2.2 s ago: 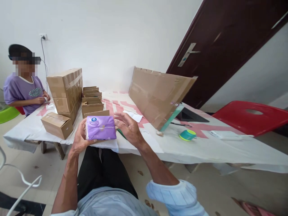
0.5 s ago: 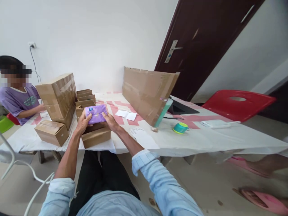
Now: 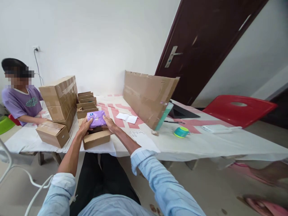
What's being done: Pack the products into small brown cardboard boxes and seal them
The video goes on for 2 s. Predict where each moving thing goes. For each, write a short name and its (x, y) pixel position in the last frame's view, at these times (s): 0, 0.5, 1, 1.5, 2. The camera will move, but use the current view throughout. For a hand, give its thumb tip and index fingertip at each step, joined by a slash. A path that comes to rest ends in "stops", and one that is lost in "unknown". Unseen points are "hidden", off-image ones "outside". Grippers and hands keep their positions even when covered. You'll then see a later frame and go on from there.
purple tissue pack: (96, 119) (96, 108) (97, 102) (75, 102) (72, 107)
left hand: (94, 117)/(93, 116) (86, 105)/(85, 99) (89, 106)/(78, 88) (77, 107)/(67, 99) (75, 112)/(65, 107)
right hand: (101, 113)/(98, 117) (106, 104)/(99, 101) (103, 104)/(100, 94) (99, 117)/(100, 110) (107, 124)/(105, 124)

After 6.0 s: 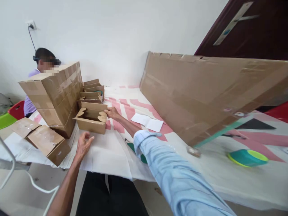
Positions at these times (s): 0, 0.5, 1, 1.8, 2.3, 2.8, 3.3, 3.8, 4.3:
small open cardboard box: (92, 118) (91, 114) (91, 111) (92, 109) stops
green utility knife: (133, 148) (133, 148) (133, 148) (133, 148) (137, 153) stops
small taped cardboard box: (49, 144) (49, 144) (49, 144) (49, 144) (49, 144) (49, 144) (47, 147) (67, 147) (100, 159)
left hand: (93, 137)/(90, 135) (97, 123)/(93, 125) (97, 117)/(94, 120) (102, 119)/(100, 117) (105, 154)/(105, 147) (59, 155)/(52, 145) (53, 156)/(41, 144) (47, 142)/(44, 138) (81, 165)/(77, 140)
right hand: (102, 109)/(105, 112) (102, 105)/(98, 107) (103, 101)/(100, 104) (127, 97)/(123, 95) (137, 156)/(138, 153) stops

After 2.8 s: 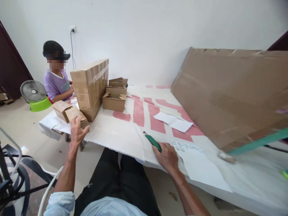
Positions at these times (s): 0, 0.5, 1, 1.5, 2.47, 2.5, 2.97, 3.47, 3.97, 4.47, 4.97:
green utility knife: (153, 142) (153, 141) (153, 141) (153, 142) (159, 146) (159, 145) (158, 142) (156, 139) stops
small taped cardboard box: (77, 118) (78, 121) (91, 124) (118, 136) (125, 139) (125, 139) (128, 140) (129, 139) (126, 137) (128, 141) (129, 141)
left hand: (87, 126)/(83, 118) (81, 127)/(74, 117) (80, 116)/(77, 114) (103, 135)/(101, 119) (114, 144)/(109, 129) (114, 144)/(109, 129) (116, 148)/(113, 129) (121, 153)/(115, 126) (123, 152)/(117, 127) (125, 153)/(119, 127) (126, 152)/(120, 128)
right hand: (154, 146)/(155, 144) (154, 145)/(155, 143) (155, 145)/(155, 143) (155, 145)/(156, 143) (157, 147)/(157, 143) (157, 147)/(157, 143) (161, 144)/(160, 143) unknown

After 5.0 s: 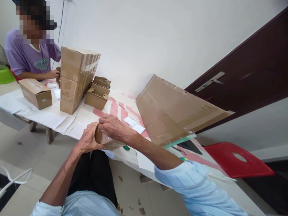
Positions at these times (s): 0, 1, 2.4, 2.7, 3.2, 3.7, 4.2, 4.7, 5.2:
green utility knife: (126, 148) (126, 148) (126, 148) (126, 148) (126, 148) (126, 148) (127, 137) (119, 122) (103, 120)
small taped cardboard box: (108, 138) (101, 131) (101, 130) (102, 130) (101, 130) (103, 132) (103, 134) stops
left hand: (104, 148)/(103, 125) (91, 135)/(86, 118) (92, 134)/(87, 119) (93, 134)/(87, 119) (93, 134)/(88, 119) (92, 135)/(89, 121) (90, 137)/(90, 123) (90, 139)/(90, 123) (90, 139)/(91, 124)
right hand: (102, 128)/(103, 131) (151, 135)/(150, 138) (142, 144)/(140, 146) (143, 144)/(142, 148) (143, 144)/(141, 145) (136, 140)/(134, 139) (125, 141)/(125, 142) (116, 125)/(116, 127) (104, 122)/(107, 124)

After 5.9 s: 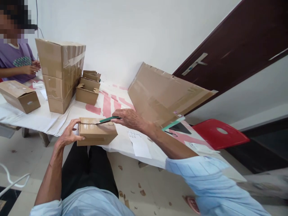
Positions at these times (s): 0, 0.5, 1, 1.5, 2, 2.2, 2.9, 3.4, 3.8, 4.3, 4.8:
green utility knife: (108, 119) (133, 108) (119, 136) stops
small taped cardboard box: (96, 132) (95, 130) (95, 128) (92, 127) (92, 128) (92, 127) (93, 127) (93, 128) (94, 129) (95, 130) (96, 133)
printed snack pouch: hidden hidden hidden (93, 129) (93, 129) (93, 129) (93, 129) (93, 131) (91, 131) (90, 130) (104, 116)
left hand: (84, 137)/(83, 122) (82, 137)/(83, 117) (80, 136)/(81, 112) (76, 127)/(78, 113) (84, 133)/(78, 111) (84, 131)/(78, 111) (85, 126)/(79, 112) (86, 127)/(80, 113) (86, 128)/(81, 113) (86, 136)/(82, 114) (88, 128)/(80, 107)
right hand: (111, 119)/(114, 120) (135, 112)/(132, 112) (118, 127)/(114, 125) (110, 134)/(108, 135) (105, 133)/(103, 132) (102, 127)/(104, 122) (105, 130)/(105, 129) (101, 132)/(101, 130) (98, 132)/(97, 131) (97, 128)/(97, 131) (112, 109)/(112, 114)

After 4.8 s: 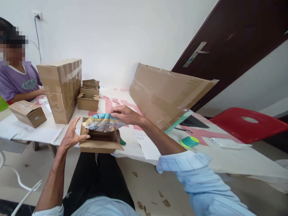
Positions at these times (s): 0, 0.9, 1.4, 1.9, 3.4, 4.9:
printed snack pouch: (103, 123) (102, 104) (100, 108) (101, 92) (99, 99) hidden
left hand: (90, 136)/(82, 116) (95, 107)/(91, 107) (95, 110)/(90, 112) (93, 97)/(90, 95) (91, 101)/(86, 100) (85, 122)/(78, 113)
right hand: (110, 115)/(111, 120) (108, 102)/(107, 105) (106, 105)/(107, 110) (113, 90)/(110, 93) (105, 103)/(108, 105) (101, 108)/(102, 111)

